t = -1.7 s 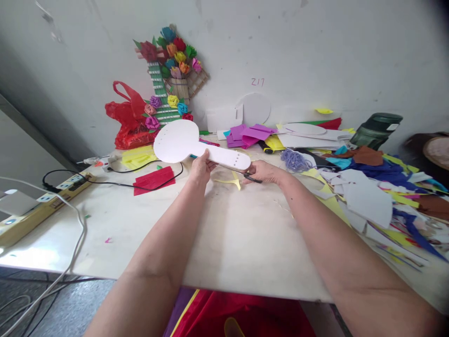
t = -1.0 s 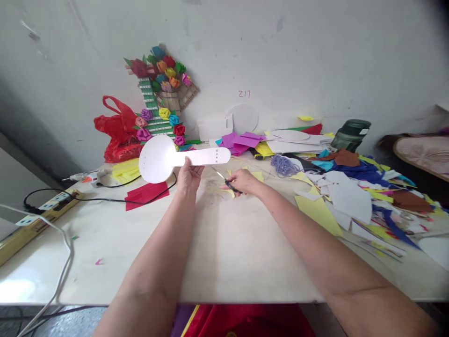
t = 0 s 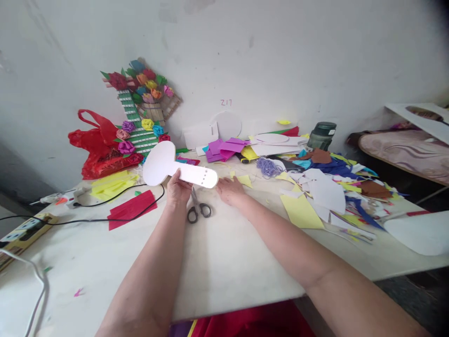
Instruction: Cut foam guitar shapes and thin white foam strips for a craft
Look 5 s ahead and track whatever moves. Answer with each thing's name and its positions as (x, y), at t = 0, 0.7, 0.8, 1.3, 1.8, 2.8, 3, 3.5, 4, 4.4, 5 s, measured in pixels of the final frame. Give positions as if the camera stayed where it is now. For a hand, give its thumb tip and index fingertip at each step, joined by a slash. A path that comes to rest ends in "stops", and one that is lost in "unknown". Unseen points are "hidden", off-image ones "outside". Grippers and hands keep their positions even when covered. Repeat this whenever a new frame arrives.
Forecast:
yellow and white foam guitar shape: (172, 168) (175, 163) (176, 163) (175, 163) (173, 167) (172, 169) (176, 167) (175, 164) (179, 160) (183, 161) (183, 160)
yellow foam offcut scraps: (243, 180) (264, 182) (270, 182) (255, 180) (255, 180) (278, 184) (290, 182) (288, 186) stops
left hand: (180, 171)/(179, 166) (190, 172)/(191, 167) (190, 172)/(190, 167) (189, 172)/(189, 168) (186, 172)/(187, 168) (185, 174)/(186, 166) (186, 174)/(189, 167) (178, 170)/(188, 168) (175, 166)/(192, 165) stops
right hand: (217, 187)/(215, 184) (240, 182)/(241, 182) (242, 179)/(242, 179) unknown

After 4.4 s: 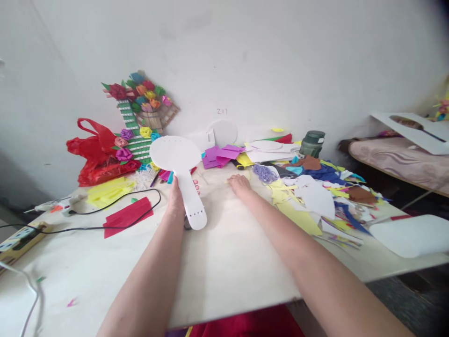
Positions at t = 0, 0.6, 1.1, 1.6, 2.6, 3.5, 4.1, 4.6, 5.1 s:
yellow and white foam guitar shape: (180, 168) (180, 168) (183, 168) (177, 163) (175, 160) (194, 148) (199, 151) (206, 151) (208, 151)
left hand: (174, 174)/(191, 174) (175, 174)/(191, 174) (177, 174)/(194, 174) (174, 173)/(190, 173) (192, 178)/(191, 180) (208, 190)/(202, 195) (208, 192)/(203, 195) (205, 183)/(205, 193) (206, 196)/(208, 196)
right hand: (231, 183)/(228, 183) (238, 176)/(237, 175) (242, 180)/(250, 178) (216, 180)/(215, 179) (214, 181)/(206, 188) (211, 186)/(212, 186) (213, 183)/(213, 186) (214, 184)/(214, 185) (216, 182)/(216, 183)

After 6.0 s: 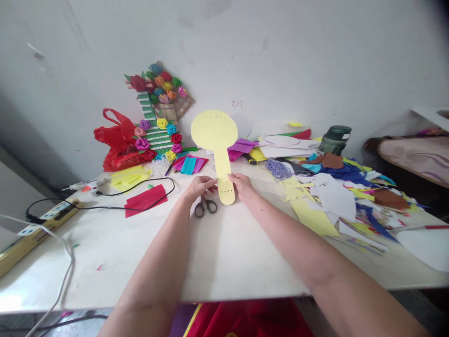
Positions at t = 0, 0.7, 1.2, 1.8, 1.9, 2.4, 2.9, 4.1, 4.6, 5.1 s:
yellow and white foam guitar shape: (217, 143) (181, 141) (161, 164) (147, 172) (146, 173) (150, 172) (160, 168) (166, 172) stops
black-handled scissors: (204, 205) (204, 205) (204, 205) (203, 202) (206, 200) (217, 198) (231, 189) stops
left hand: (218, 181)/(217, 186) (207, 169)/(205, 175) (197, 169)/(196, 169) (191, 167)/(192, 168) (191, 167)/(192, 168) (192, 165)/(193, 167) (196, 169)/(196, 168) (197, 173)/(199, 170) stops
right hand: (227, 175)/(226, 176) (221, 178)/(220, 180) (228, 173)/(224, 179) (202, 208)/(208, 202) (209, 206)/(212, 201) (224, 201)/(219, 199) (238, 194)/(229, 190) (234, 196)/(232, 191) stops

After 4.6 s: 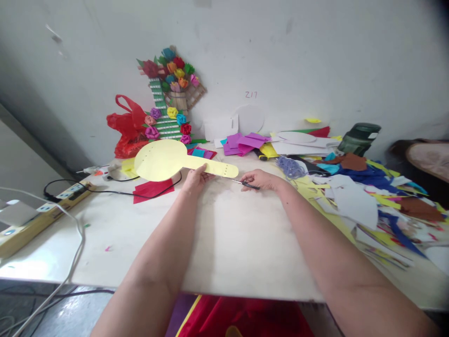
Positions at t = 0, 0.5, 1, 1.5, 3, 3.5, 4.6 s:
black-handled scissors: (242, 183) (241, 183) (242, 182) (241, 187) (252, 166) (255, 169) (244, 164)
right hand: (241, 191)/(239, 185) (240, 190)/(238, 185) (241, 190)/(238, 184) (240, 193)/(240, 190) (248, 169)/(248, 166) (218, 191)/(221, 180) (244, 175)/(245, 166)

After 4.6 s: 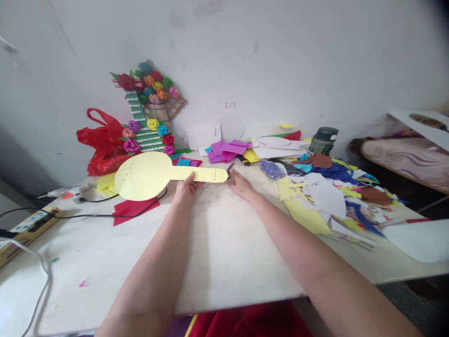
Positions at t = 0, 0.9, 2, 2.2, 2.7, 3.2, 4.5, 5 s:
yellow and white foam guitar shape: (160, 175) (157, 171) (176, 159) (183, 159) (203, 159) (223, 161) (214, 173) (208, 170)
left hand: (194, 173)/(196, 171) (196, 175)/(196, 174) (180, 170)/(181, 168) (182, 171)/(176, 167) (196, 170)/(196, 167) (188, 170)/(190, 167) (192, 175)/(193, 175) (186, 173)/(188, 171)
right hand: (230, 181)/(230, 172) (249, 175)/(254, 171) (228, 180)/(226, 164) (234, 175)/(234, 160) (216, 172)/(214, 176) (230, 166)/(231, 172) (229, 172)/(227, 161) (227, 174)/(226, 165)

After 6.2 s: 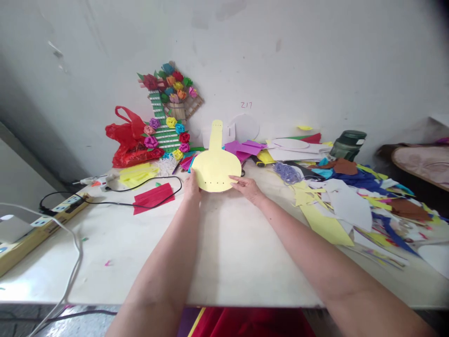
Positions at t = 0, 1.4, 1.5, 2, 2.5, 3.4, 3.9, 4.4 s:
yellow and white foam guitar shape: (216, 163) (226, 163) (226, 164) (226, 164) (222, 162) (209, 163) (208, 167) (208, 168)
red paper sheets: (154, 198) (151, 199) (150, 199) (136, 200) stops
left hand: (194, 168)/(199, 169) (193, 183)/(185, 179) (192, 183)/(184, 179) (178, 186)/(176, 181) (200, 165)/(203, 170) (198, 170)/(197, 174) unknown
right hand: (231, 184)/(229, 177) (240, 179)/(241, 178) (240, 179)/(240, 178) (239, 179)/(240, 179) (237, 178)/(238, 178) (229, 174)/(233, 167) (228, 177)/(227, 171) (228, 178)/(226, 173)

